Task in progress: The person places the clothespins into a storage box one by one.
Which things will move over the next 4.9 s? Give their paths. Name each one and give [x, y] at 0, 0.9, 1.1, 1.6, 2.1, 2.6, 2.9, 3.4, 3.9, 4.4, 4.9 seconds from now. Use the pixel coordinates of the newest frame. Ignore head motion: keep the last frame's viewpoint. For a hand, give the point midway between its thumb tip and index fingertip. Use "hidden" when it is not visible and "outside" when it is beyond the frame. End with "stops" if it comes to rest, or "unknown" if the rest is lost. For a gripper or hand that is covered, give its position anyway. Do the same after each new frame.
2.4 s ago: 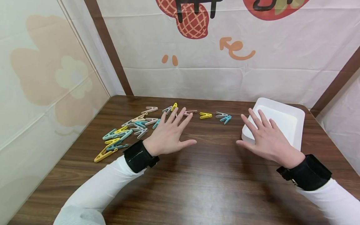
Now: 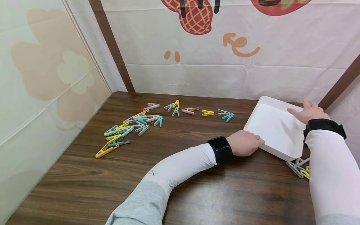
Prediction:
white plastic tray: [276, 128] [269, 134] [267, 136] [261, 138] [252, 139] [242, 141] [234, 143] [226, 142] [221, 144] stops
left hand: [251, 145] [238, 147] [234, 147] [222, 145] [209, 144] [195, 142] [186, 139] [177, 134] [175, 131] [177, 126] [177, 135]

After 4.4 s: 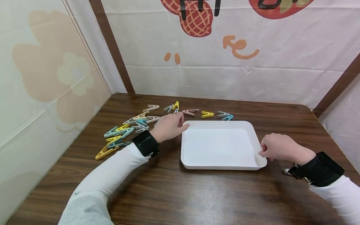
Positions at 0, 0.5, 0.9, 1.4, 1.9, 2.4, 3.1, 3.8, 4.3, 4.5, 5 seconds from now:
large gray clothespin: [299, 159] [299, 159] [299, 159] [299, 159] [299, 159] [299, 159] [297, 157] [290, 149] [267, 130] [254, 126] [235, 133]
left hand: [178, 127] [177, 137] stops
right hand: [255, 155] [255, 155] [256, 157] [257, 153] [274, 131] [294, 152] [294, 157] [285, 150] [262, 132] [249, 129] [231, 135]

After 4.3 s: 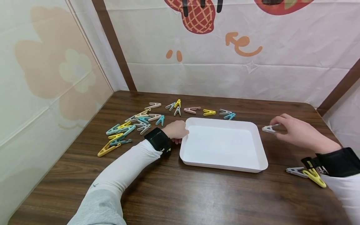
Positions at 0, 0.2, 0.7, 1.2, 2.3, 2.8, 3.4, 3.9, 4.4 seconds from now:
large gray clothespin: [270, 129] [256, 125] [236, 131] [238, 132] stops
right hand: [265, 131] [251, 128] [233, 134] [233, 134] [236, 135] [237, 131] [270, 137] [289, 168] [293, 171]

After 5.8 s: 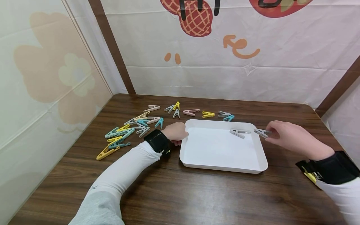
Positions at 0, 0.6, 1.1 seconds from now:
gray clothespin: [262, 133] [242, 138] [242, 143]
right hand: [259, 137] [239, 140] [238, 145]

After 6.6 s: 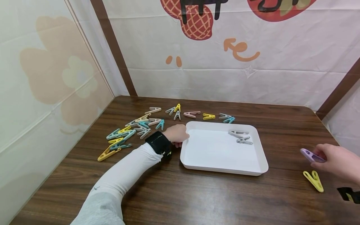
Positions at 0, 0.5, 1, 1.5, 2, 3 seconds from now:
purple clothespin: [311, 156] [275, 147] [246, 146] [241, 147] stops
right hand: [304, 160] [268, 151] [241, 149] [237, 151] [237, 149] [259, 145]

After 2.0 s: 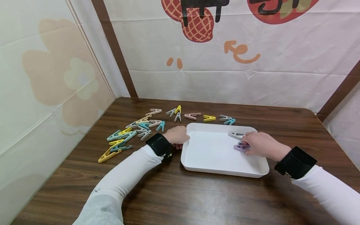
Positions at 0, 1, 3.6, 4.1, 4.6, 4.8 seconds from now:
yellow clothespin: hidden hidden hidden [306, 170] [286, 149] [272, 144]
right hand: [237, 151] [260, 146] unknown

